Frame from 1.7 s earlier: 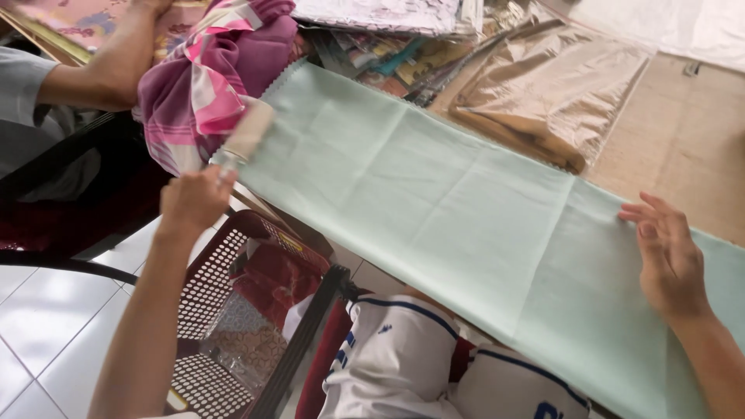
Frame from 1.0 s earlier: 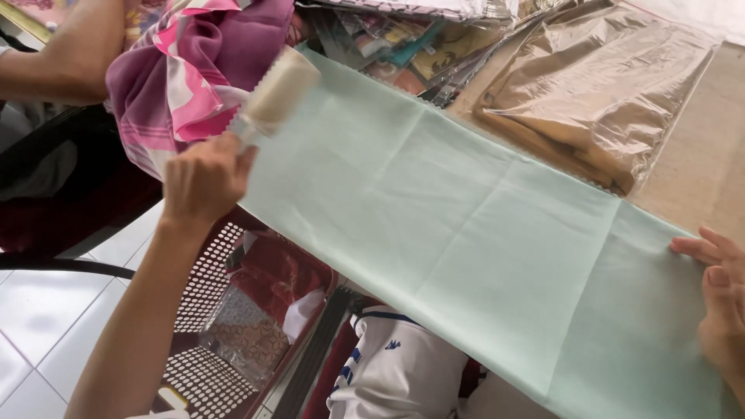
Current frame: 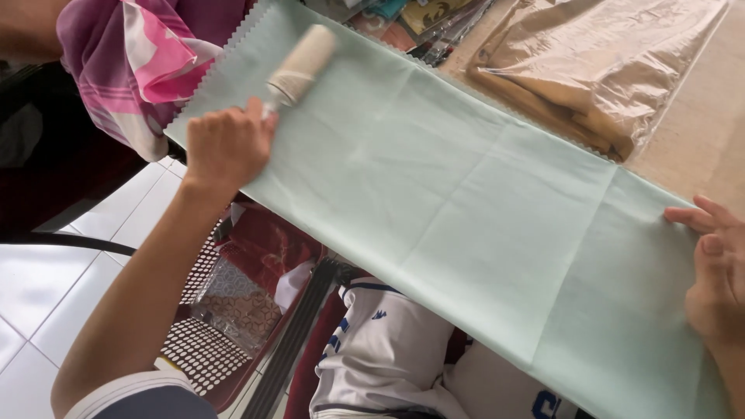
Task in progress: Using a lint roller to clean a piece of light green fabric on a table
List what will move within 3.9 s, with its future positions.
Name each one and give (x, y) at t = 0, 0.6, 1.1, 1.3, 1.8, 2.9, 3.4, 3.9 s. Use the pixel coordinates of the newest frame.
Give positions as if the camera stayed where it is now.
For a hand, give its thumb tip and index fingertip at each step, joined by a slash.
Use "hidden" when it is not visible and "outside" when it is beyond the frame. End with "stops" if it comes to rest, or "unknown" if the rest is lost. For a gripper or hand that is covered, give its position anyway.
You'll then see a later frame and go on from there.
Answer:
cream lint roller with white handle: (293, 77) (218, 105) (197, 95) (228, 48) (299, 39) (210, 46) (181, 79) (182, 125)
left hand: (271, 112)/(243, 118) (207, 146)/(183, 157) (187, 141)/(167, 151) (211, 104)/(181, 120) (269, 72)/(240, 88) (202, 98)/(175, 116) (170, 136)/(147, 151) (165, 173)/(139, 185)

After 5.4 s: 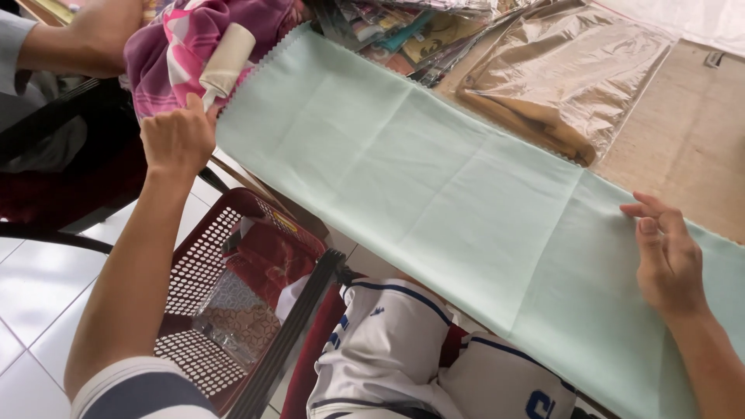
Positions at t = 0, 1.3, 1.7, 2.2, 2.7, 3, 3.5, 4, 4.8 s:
cream lint roller with white handle: (223, 70) (315, 62) (307, 72) (272, 93) (228, 92) (260, 130) (215, 135) (187, 130) (229, 112)
left hand: (219, 111)/(195, 122) (289, 88)/(266, 94) (280, 101)/(255, 105) (258, 121)/(234, 125) (218, 128)/(195, 134) (233, 160)/(209, 166) (202, 173)/(180, 182) (186, 170)/(165, 188) (224, 150)/(207, 161)
right hand: (647, 220)/(636, 201) (640, 217)/(630, 197) (637, 216)/(628, 195) (637, 217)/(629, 196) (635, 220)/(628, 197) (635, 221)/(627, 197) (632, 220)/(626, 197) (632, 220)/(627, 197) (624, 223)/(620, 198)

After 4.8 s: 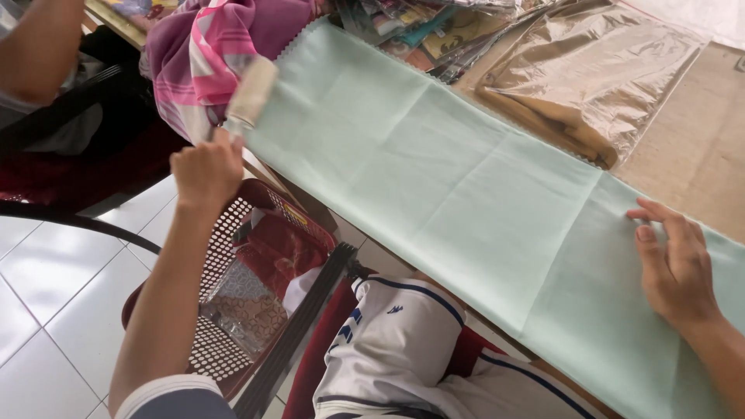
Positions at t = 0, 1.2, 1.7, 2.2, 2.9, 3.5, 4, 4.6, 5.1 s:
cream lint roller with white handle: (248, 104) (279, 32) (323, 43) (302, 84) (269, 103) (223, 130) (229, 96) (312, 91) (288, 55)
left hand: (243, 141)/(226, 151) (273, 69)/(248, 78) (297, 76)/(269, 87) (274, 108)/(251, 109) (249, 145)/(225, 152) (214, 172)/(187, 182) (221, 139)/(195, 149) (282, 121)/(258, 122) (279, 88)/(254, 92)

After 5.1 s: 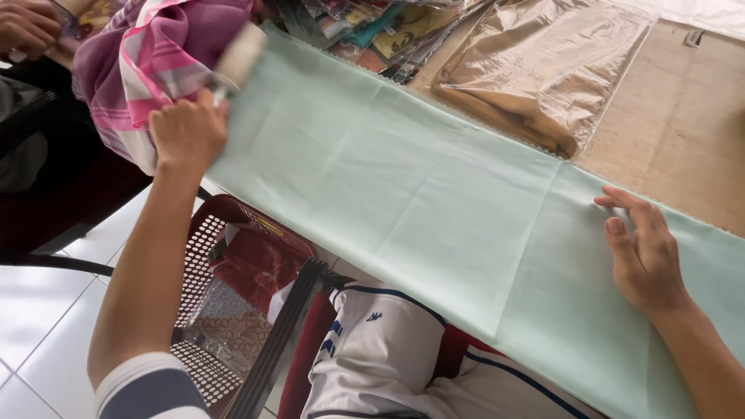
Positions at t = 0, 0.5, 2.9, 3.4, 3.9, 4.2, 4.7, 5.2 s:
cream lint roller with white handle: (234, 68) (228, 43) (221, 135) (203, 84) (216, 50) (261, 68) (228, 39) (224, 51)
left hand: (228, 103)/(203, 110) (228, 81)/(202, 91) (208, 170)/(189, 176) (206, 120)/(184, 131) (216, 88)/(188, 98) (243, 102)/(218, 105) (232, 78)/(205, 81) (219, 90)/(197, 99)

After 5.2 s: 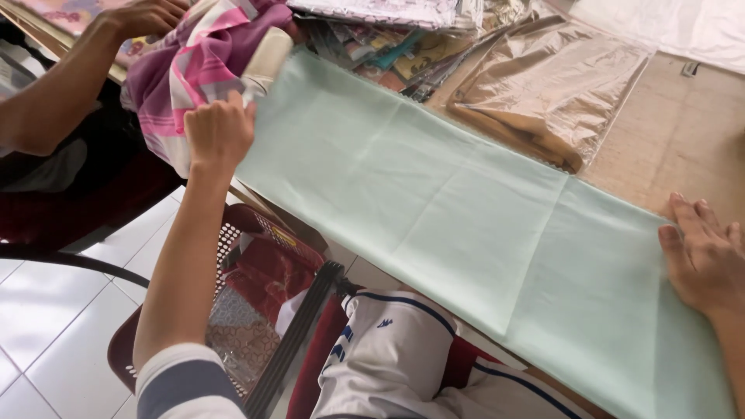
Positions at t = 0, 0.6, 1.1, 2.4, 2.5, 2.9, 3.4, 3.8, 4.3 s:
cream lint roller with white handle: (262, 71) (275, 126) (237, 158) (378, 72) (373, 56) (331, 67) (375, 74) (426, 125) (529, 135)
left hand: (255, 105)/(234, 112) (251, 159)/(228, 167) (223, 195)/(200, 206) (387, 129)/(386, 122) (358, 121)/(356, 113) (311, 102)/(279, 72) stops
right hand: (667, 226)/(675, 196) (671, 227)/(677, 197) (670, 230)/(674, 200) (381, 100)/(371, 112) (379, 87)/(376, 103) (355, 84)/(360, 76) (402, 94)/(405, 80) (460, 137)/(460, 124) (554, 171)/(556, 155)

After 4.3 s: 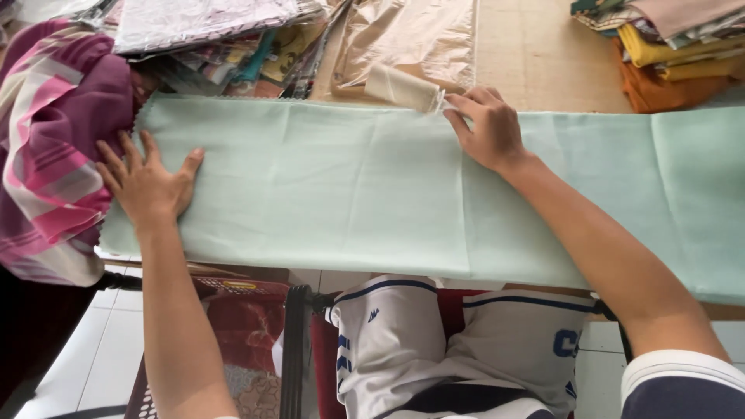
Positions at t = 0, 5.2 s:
cream lint roller with white handle: (416, 93) (576, 123)
right hand: (450, 116)/(446, 101) (620, 151)/(621, 141)

